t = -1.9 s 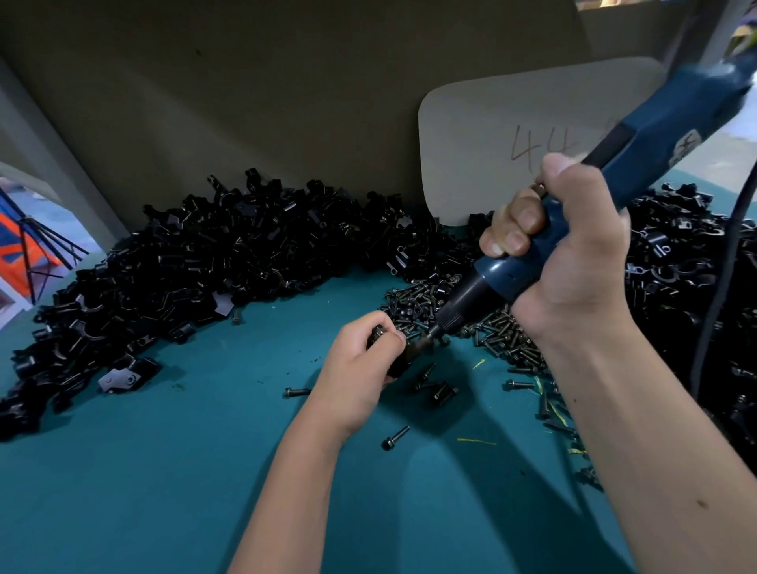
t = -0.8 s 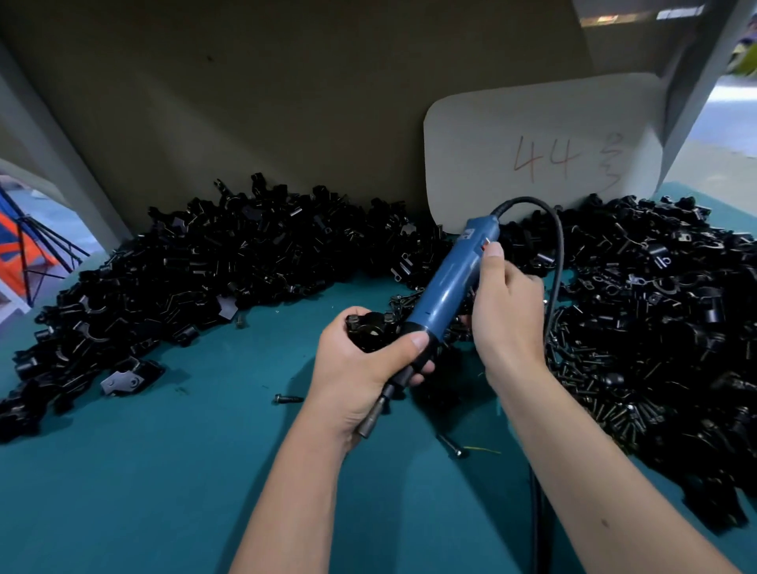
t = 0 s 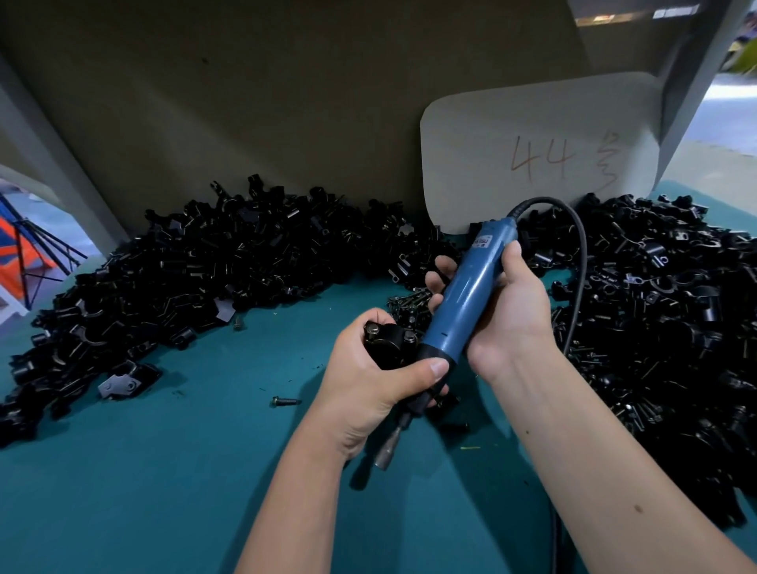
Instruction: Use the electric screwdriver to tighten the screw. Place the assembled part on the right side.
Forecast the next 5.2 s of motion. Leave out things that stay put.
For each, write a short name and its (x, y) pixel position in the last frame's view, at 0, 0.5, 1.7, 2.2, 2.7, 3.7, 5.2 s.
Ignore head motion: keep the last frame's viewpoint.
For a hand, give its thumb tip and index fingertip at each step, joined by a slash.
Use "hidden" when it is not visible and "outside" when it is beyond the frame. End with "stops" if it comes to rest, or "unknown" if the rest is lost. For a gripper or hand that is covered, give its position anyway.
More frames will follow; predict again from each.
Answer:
blue electric screwdriver: (458, 310) (552, 270) (565, 270) (564, 267) (543, 262) (456, 327) (447, 356)
black plastic clamp with screw: (388, 344) (370, 335) (388, 356) (389, 356) (375, 351) (358, 354) (381, 320)
left hand: (448, 368)/(396, 341) (387, 325)/(380, 329) (418, 355)/(400, 345) (432, 354)/(406, 362) (377, 326)/(382, 354) (349, 297)/(389, 335) (373, 311)/(376, 305)
right hand: (506, 239)/(456, 252) (524, 216)/(545, 236) (555, 222)/(569, 240) (561, 203)/(564, 233) (626, 233)/(561, 217) (446, 288)/(474, 320) (391, 299)/(393, 302)

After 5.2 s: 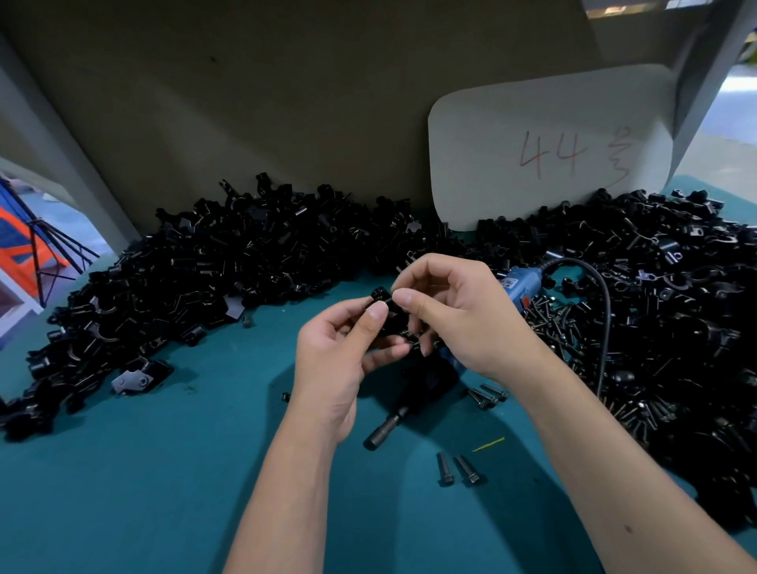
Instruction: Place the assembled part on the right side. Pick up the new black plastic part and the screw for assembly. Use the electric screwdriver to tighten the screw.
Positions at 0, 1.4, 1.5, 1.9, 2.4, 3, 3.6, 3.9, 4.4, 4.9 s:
blue electric screwdriver: (455, 353) (455, 353) (455, 353) (455, 353) (455, 353) (461, 345) (474, 288) (531, 267) (578, 268) (562, 268)
black plastic clamp with screw: (389, 317) (390, 318) (392, 317) (392, 319) (397, 322) (367, 319) (360, 324) (356, 318) (382, 345) (387, 350)
left hand: (381, 307)/(384, 302) (387, 313)/(387, 306) (385, 313)/(388, 308) (385, 312)/(394, 310) (390, 313)/(393, 315) (350, 300)/(370, 313) (346, 306)/(355, 315) (341, 305)/(354, 313) (411, 344)/(378, 349) (415, 359)/(416, 362)
right hand: (399, 296)/(401, 299) (397, 289)/(427, 322) (399, 289)/(424, 316) (392, 283)/(413, 313) (395, 288)/(419, 314) (463, 285)/(528, 286) (467, 253)/(500, 246) (539, 205)/(526, 226) (578, 199)/(590, 222) (558, 209)/(570, 229)

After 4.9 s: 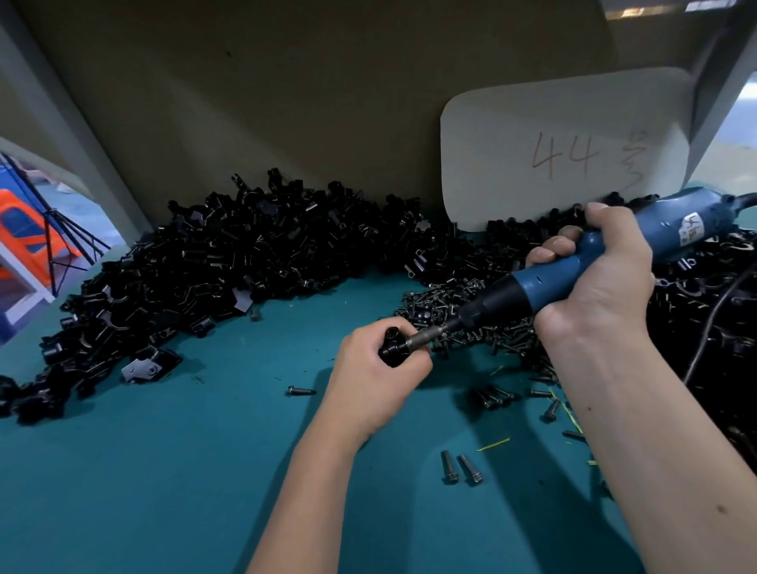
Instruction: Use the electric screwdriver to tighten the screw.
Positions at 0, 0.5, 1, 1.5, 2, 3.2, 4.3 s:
blue electric screwdriver: (574, 270) (589, 256) (593, 247) (595, 230) (598, 241) (581, 258) (577, 263)
black plastic clamp with screw: (394, 347) (422, 362) (424, 365) (428, 372) (430, 373) (400, 364) (403, 366)
left hand: (423, 357)/(423, 360) (442, 362)/(423, 367) (440, 361)/(423, 368) (448, 368)/(425, 372) (450, 372)/(432, 377) (378, 300)/(416, 345) (381, 301)/(420, 354)
right hand: (572, 209)/(583, 230) (574, 218)/(597, 229) (569, 210)/(591, 221) (565, 189)/(591, 195) (575, 191)/(593, 207) (577, 207)/(591, 226) (567, 211)/(583, 230)

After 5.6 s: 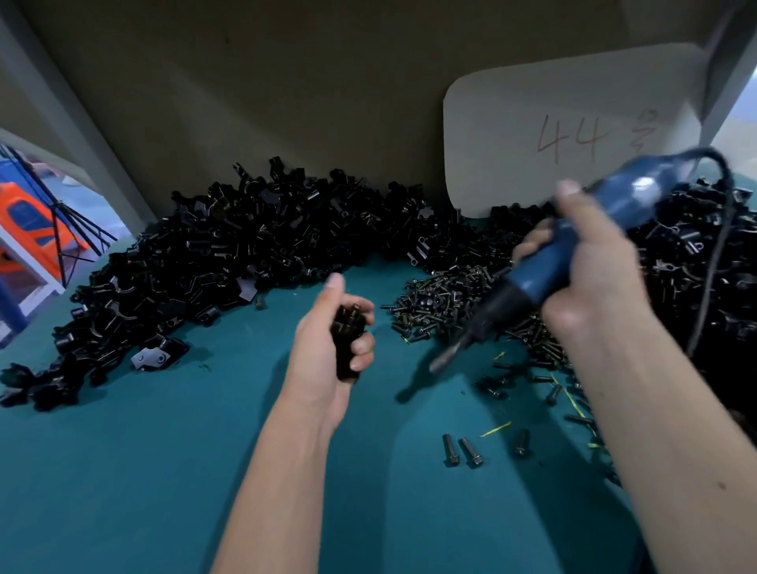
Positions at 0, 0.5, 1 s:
blue electric screwdriver: (562, 254) (434, 308) (446, 319)
black plastic clamp with screw: (347, 337) (359, 319) (552, 281)
left hand: (343, 282)/(362, 312) (385, 298)/(370, 327) (572, 312)/(549, 242)
right hand: (542, 193)/(552, 211) (446, 276)/(474, 271) (545, 255)/(557, 281)

